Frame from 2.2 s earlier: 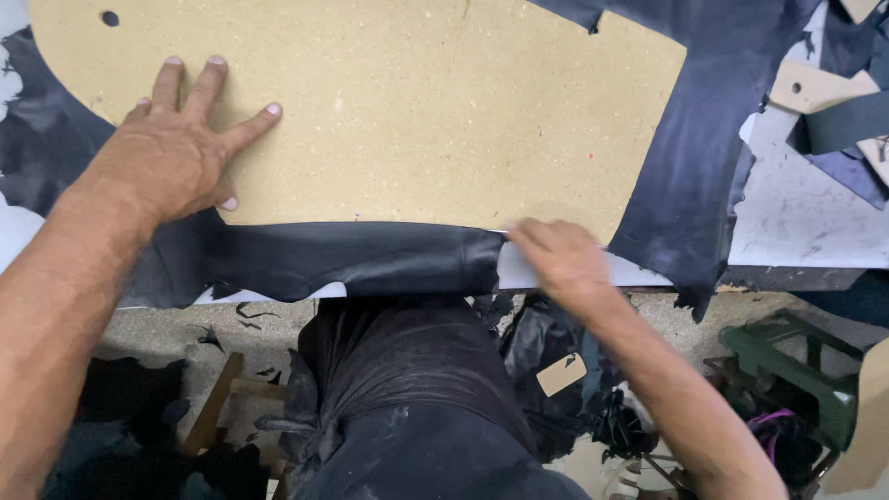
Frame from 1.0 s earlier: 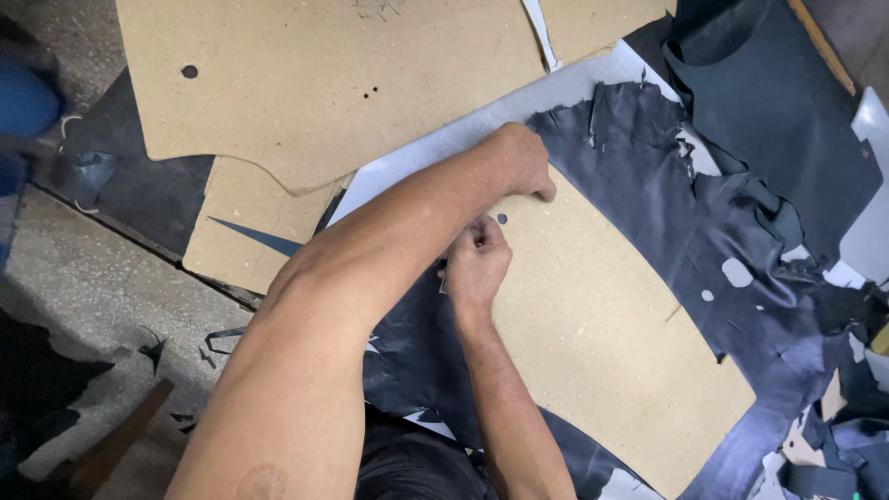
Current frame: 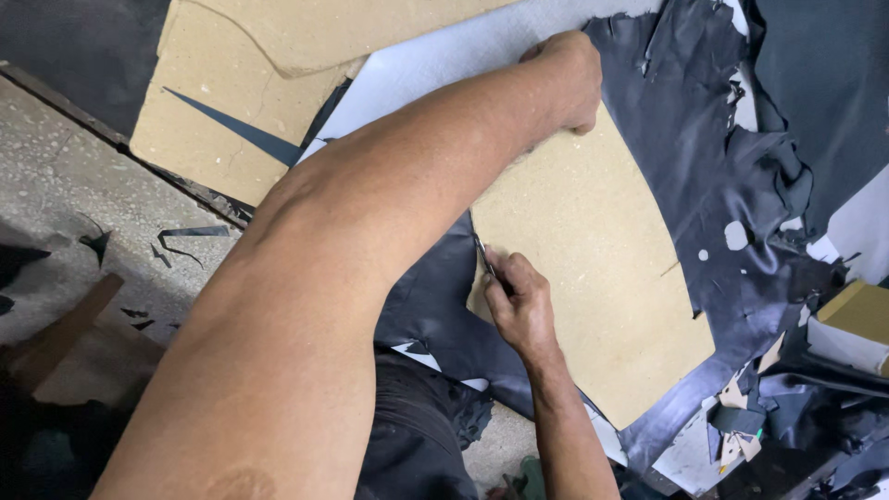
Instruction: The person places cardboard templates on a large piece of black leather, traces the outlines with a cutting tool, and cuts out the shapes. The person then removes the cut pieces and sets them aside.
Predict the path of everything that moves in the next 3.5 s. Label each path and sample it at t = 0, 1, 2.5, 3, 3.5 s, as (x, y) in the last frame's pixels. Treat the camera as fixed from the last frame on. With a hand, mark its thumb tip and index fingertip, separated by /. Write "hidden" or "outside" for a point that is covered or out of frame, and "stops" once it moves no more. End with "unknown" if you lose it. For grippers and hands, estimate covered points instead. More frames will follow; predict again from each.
large curved cardboard template: (590, 257) (590, 257) (564, 255) (545, 270) (505, 366)
metal cutting knife: (492, 267) (645, 179) (644, 322) (607, 405) outside
left hand: (567, 124)/(556, 107) (550, 197)/(550, 123) (481, 158)/(498, 105) unknown
right hand: (490, 276)/(487, 251) (636, 202)/(642, 180) (626, 315)/(637, 322) (585, 394)/(582, 393) outside

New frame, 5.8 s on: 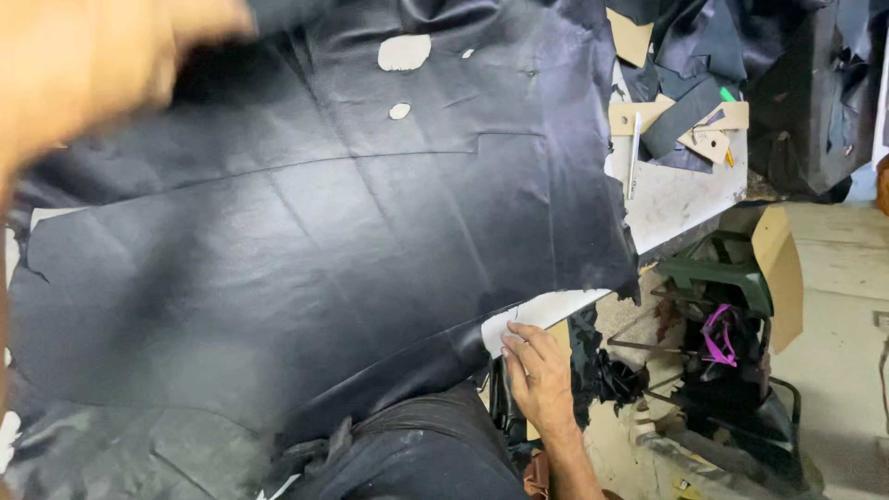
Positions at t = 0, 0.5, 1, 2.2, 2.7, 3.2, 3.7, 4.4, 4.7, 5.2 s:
gray-green leather panel with orange mark: (271, 17) (196, 331) (317, 338) (324, 251) (349, 255) (430, 240) (477, 248) outside hidden hidden
black leather sleeve panel: (292, 278) (292, 278) (292, 278) hidden (367, 266) (467, 246) (510, 247) outside hidden hidden
left hand: (177, 74)/(231, 40) (119, 463)/(81, 434) (290, 397)/(237, 367) (23, 284)/outside (174, 271)/(138, 274) (371, 242)/(317, 211) (459, 233)/(423, 214) outside (456, 168)/(447, 151) (110, 398)/(76, 384)
right hand: (508, 351)/(507, 337) (316, 337)/(289, 303) (440, 345)/(430, 305) (473, 274)/(469, 248) (519, 236)/(530, 219) (533, 226)/(528, 222) (533, 233)/(521, 225) (528, 253)/(520, 245) (534, 254)/(531, 238) (542, 285)/(544, 267)

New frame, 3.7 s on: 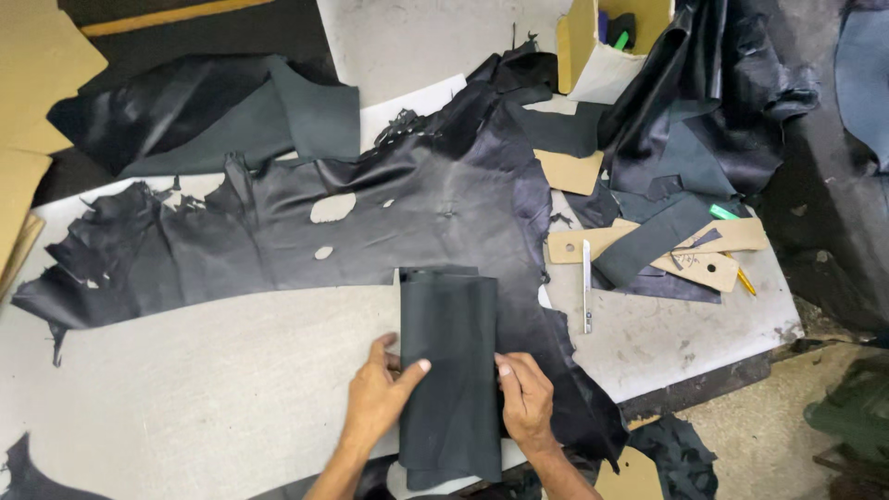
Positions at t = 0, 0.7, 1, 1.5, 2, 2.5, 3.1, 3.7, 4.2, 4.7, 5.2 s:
gray-green leather panel with orange mark: (450, 378) (477, 81) hidden hidden hidden hidden hidden hidden hidden hidden hidden
black leather sleeve panel: (450, 382) (480, 74) hidden hidden hidden hidden hidden hidden hidden hidden hidden
long ragged black leather offcut: outside outside outside outside outside (211, 454) (218, 460) (300, 415) (229, 446) (239, 445) (181, 448)
narrow cardboard strip template: (653, 240) (653, 240) (653, 240) (653, 240) (653, 240) (653, 240) (653, 240) (664, 238) (562, 285) (439, 343) (285, 415)
left hand: (419, 361)/(397, 340) (391, 55)/(361, 33) (402, 302)/(405, 286) (108, 479)/(96, 462) (113, 475)/(76, 484) (133, 391)/(102, 390) (324, 450)/(282, 397) (465, 419)/(453, 354) (465, 403)/(455, 351) (247, 480)/(229, 457) (241, 463)/(221, 438)
right hand: (506, 366)/(497, 356) (505, 387)/(497, 378) (499, 390)/(498, 372) (514, 428)/(517, 406) (450, 444)/(466, 435) (458, 324)/(471, 320) (443, 346)/(444, 330) (736, 222)/(773, 208) unknown

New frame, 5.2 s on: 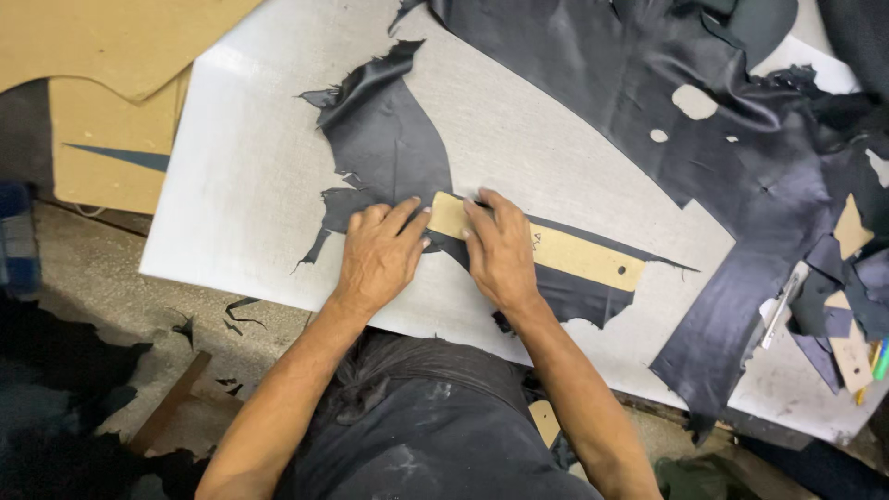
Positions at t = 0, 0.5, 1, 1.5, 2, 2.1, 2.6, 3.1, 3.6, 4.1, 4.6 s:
metal cutting knife: (782, 306) (782, 306) (782, 306) (770, 298) (620, 250) (568, 240) (474, 194) (476, 138) (450, 199) (563, 246) hidden
left hand: (423, 242)/(424, 209) (417, 241)/(418, 215) (378, 237)/(379, 218) (488, 315)/(496, 279) (494, 297)/(484, 235) (498, 299)/(488, 237) (509, 305)/(506, 243) (518, 312)/(512, 246) (508, 314)/(494, 258) (486, 239)/(485, 226) (462, 235)/(504, 242)
right hand: (470, 235)/(470, 204) (598, 303)/(613, 284) (609, 302)/(634, 283) (764, 316)/(773, 306) (623, 269)/(626, 247) (580, 257)/(578, 235) (477, 223)/(456, 202) (479, 171)/(456, 161) (477, 218)/(461, 194) (565, 255)/(557, 237) (452, 266)/(436, 242)

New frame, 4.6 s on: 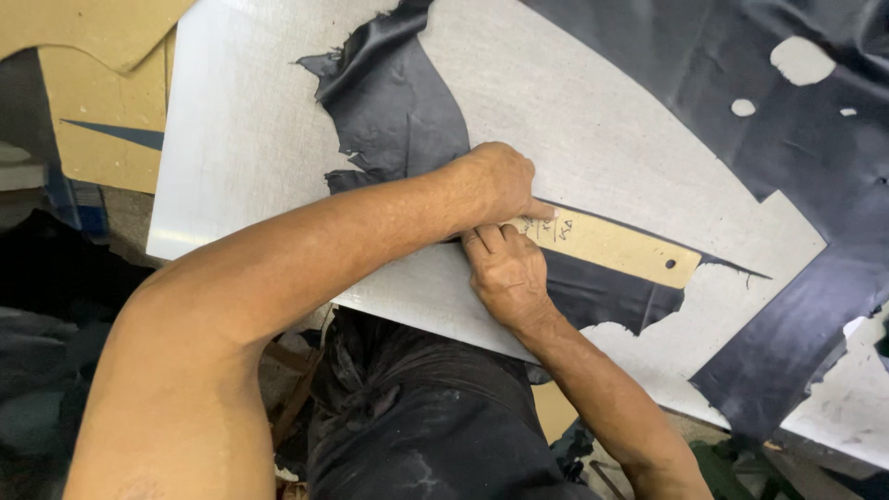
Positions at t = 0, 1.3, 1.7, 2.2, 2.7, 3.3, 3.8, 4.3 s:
metal cutting knife: hidden (678, 291) (698, 287) (542, 199) (729, 269) (701, 303) (694, 367) (785, 453)
long ragged black leather offcut: (424, 146) (424, 146) (424, 146) (424, 146) (424, 146) (424, 146) (691, 324) (722, 267)
narrow cardboard strip template: (583, 236) (583, 236) (583, 236) (583, 236) (583, 236) (581, 225) outside (873, 462)
narrow black leather strip: hidden hidden hidden hidden hidden hidden (810, 284) outside
left hand: (494, 214)/(541, 222) (615, 291)/(657, 258) (572, 306)/(597, 255) (533, 299)/(547, 239) (525, 288)/(542, 238) (498, 225)/(504, 198) (789, 290)/(834, 286) (754, 402)/(808, 399)
right hand: (479, 250)/(463, 223) (648, 312)/(662, 286) (687, 297)/(688, 278) (549, 228)/(544, 192) (738, 283)/(728, 263) (668, 295)/(683, 286) (658, 355)/(673, 345) (786, 432)/(788, 425)

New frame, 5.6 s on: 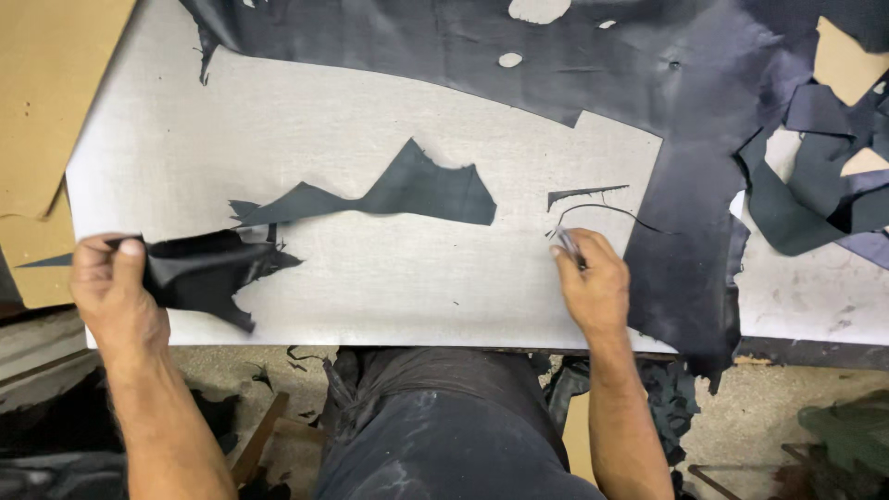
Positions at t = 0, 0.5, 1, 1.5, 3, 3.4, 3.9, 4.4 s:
metal cutting knife: (571, 250) (508, 228) (551, 302) (557, 258) (792, 220) (498, 224) (528, 187) (552, 208)
long ragged black leather offcut: (264, 236) (322, 230) (338, 297) (375, 210) (344, 196) stops
large cardboard template with white tape: (49, 90) (49, 90) (49, 90) (49, 90) (49, 90) (49, 90) outside outside
left hand: (141, 236)/(132, 232) (279, 258)/(263, 230) (281, 270)/(293, 268) (440, 306)/(444, 259) (420, 278)/(399, 218) (441, 275)/(418, 211) (175, 71)/(116, 13) outside
right hand: (560, 248)/(570, 232) (512, 234)/(514, 223) (527, 311)/(529, 301) (529, 262)/(541, 272) (777, 219)/(790, 214) (503, 225)/(508, 219) (525, 188)/(536, 189) (544, 195)/(555, 201)

